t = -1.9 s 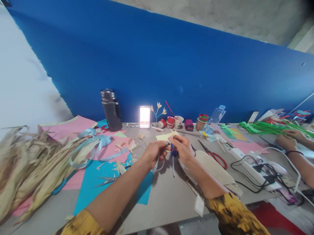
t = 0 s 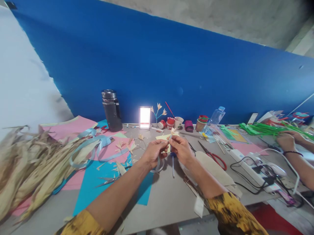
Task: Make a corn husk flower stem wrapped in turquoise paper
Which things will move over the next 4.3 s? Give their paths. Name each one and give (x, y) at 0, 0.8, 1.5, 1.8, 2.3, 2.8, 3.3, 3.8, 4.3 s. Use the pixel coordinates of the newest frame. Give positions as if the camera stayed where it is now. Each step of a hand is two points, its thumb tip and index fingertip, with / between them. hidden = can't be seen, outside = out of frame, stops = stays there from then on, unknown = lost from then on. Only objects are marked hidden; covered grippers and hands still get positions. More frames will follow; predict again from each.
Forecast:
right hand: (169, 140)/(169, 141) (170, 141)/(172, 143) (173, 139)/(173, 141) (172, 139)/(170, 140) (171, 140)/(169, 141) (170, 140)/(170, 141) (170, 141)/(171, 144) (171, 139)/(174, 144) (174, 139)/(173, 140)

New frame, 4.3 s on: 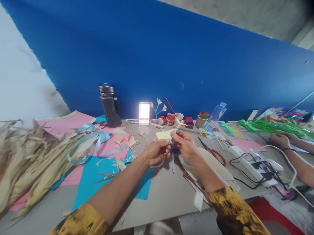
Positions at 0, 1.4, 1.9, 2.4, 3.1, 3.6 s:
left hand: (170, 142)/(170, 143) (170, 139)/(168, 142) (170, 139)/(167, 141) (170, 140)/(166, 141) (169, 140)/(168, 139) (163, 131)/(165, 139)

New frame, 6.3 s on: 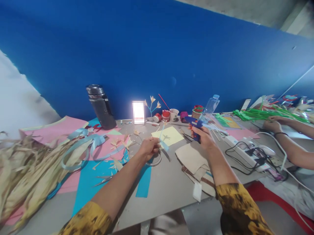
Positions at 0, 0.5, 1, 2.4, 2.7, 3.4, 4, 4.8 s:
corn husk flower on a stem with light blue wrapping: (160, 135) (158, 133) (158, 134) (159, 133) (159, 133) (165, 132) (169, 132) (169, 135)
blue hot glue gun: (195, 124) (179, 137) (178, 137) hidden (177, 136) (173, 147) stops
left hand: (161, 141)/(158, 140) (160, 139)/(158, 139) (160, 139)/(159, 138) (161, 138)/(158, 137) (161, 138)/(158, 137) (166, 138)/(163, 137) (166, 146)/(167, 136) (166, 139)/(165, 139)
right hand: (192, 129)/(190, 129) (179, 140)/(176, 144) (178, 142)/(175, 146) unknown

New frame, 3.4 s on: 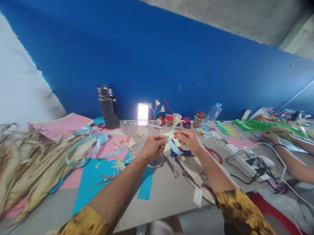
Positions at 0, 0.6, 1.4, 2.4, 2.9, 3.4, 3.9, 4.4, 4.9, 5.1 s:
corn husk flower on a stem with light blue wrapping: (169, 135) (172, 136) (173, 139) (174, 139) (175, 138) (182, 136) (175, 138) stops
left hand: (170, 141)/(167, 140) (169, 149)/(171, 140) (170, 142)/(169, 143) (172, 144)/(167, 142) (163, 137)/(160, 137) (161, 135)/(160, 133) (172, 145)/(171, 147) (174, 144)/(168, 148) (174, 150)/(172, 144) (170, 143)/(167, 146)
right hand: (177, 136)/(174, 136) (173, 135)/(175, 141) (173, 138)/(173, 142) (176, 137)/(175, 139) (177, 135)/(178, 139) (182, 134)/(181, 136) (177, 137)/(177, 140) (172, 144)/(171, 143) (173, 140)/(174, 143) (174, 142)/(172, 141)

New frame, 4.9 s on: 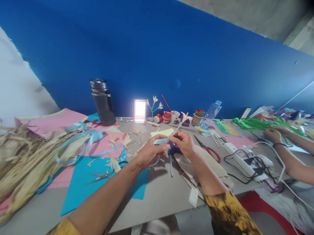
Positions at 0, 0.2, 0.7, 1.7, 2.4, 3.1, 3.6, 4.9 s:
corn husk flower on a stem with light blue wrapping: (172, 135) (170, 135) (172, 138) (170, 138) (169, 137) (162, 132) (165, 135) (170, 138)
left hand: (170, 148)/(168, 141) (166, 141)/(163, 144) (166, 143)/(163, 147) (165, 140)/(162, 145) (161, 141)/(164, 141) (159, 140)/(158, 141) (161, 141)/(160, 143) (162, 139)/(160, 142)
right hand: (169, 138)/(170, 141) (170, 139)/(168, 138) (175, 135)/(173, 137) (163, 141)/(167, 142) (165, 140)/(167, 142) (166, 139)/(168, 147) (169, 136)/(168, 138) (171, 135)/(171, 138)

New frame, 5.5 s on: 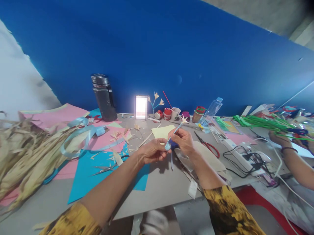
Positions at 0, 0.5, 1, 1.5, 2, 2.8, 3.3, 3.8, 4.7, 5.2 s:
corn husk flower on a stem with light blue wrapping: (170, 138) (170, 137) (171, 137) (164, 130) (164, 132) (170, 134) stops
left hand: (171, 148)/(169, 145) (169, 149)/(169, 145) (165, 142)/(169, 143) (167, 137)/(167, 134) (164, 139)/(162, 137) (167, 139)/(166, 140) (166, 140)/(166, 143) (168, 137)/(163, 141) (166, 140)/(164, 141) (165, 137)/(161, 139)
right hand: (171, 135)/(170, 137) (170, 135)/(167, 136) (172, 134)/(170, 136) (170, 132)/(170, 136) (163, 138)/(163, 140) (169, 131)/(171, 136) (170, 135)/(169, 137) (173, 131)/(174, 134) (170, 134)/(170, 135) (170, 135)/(169, 133)

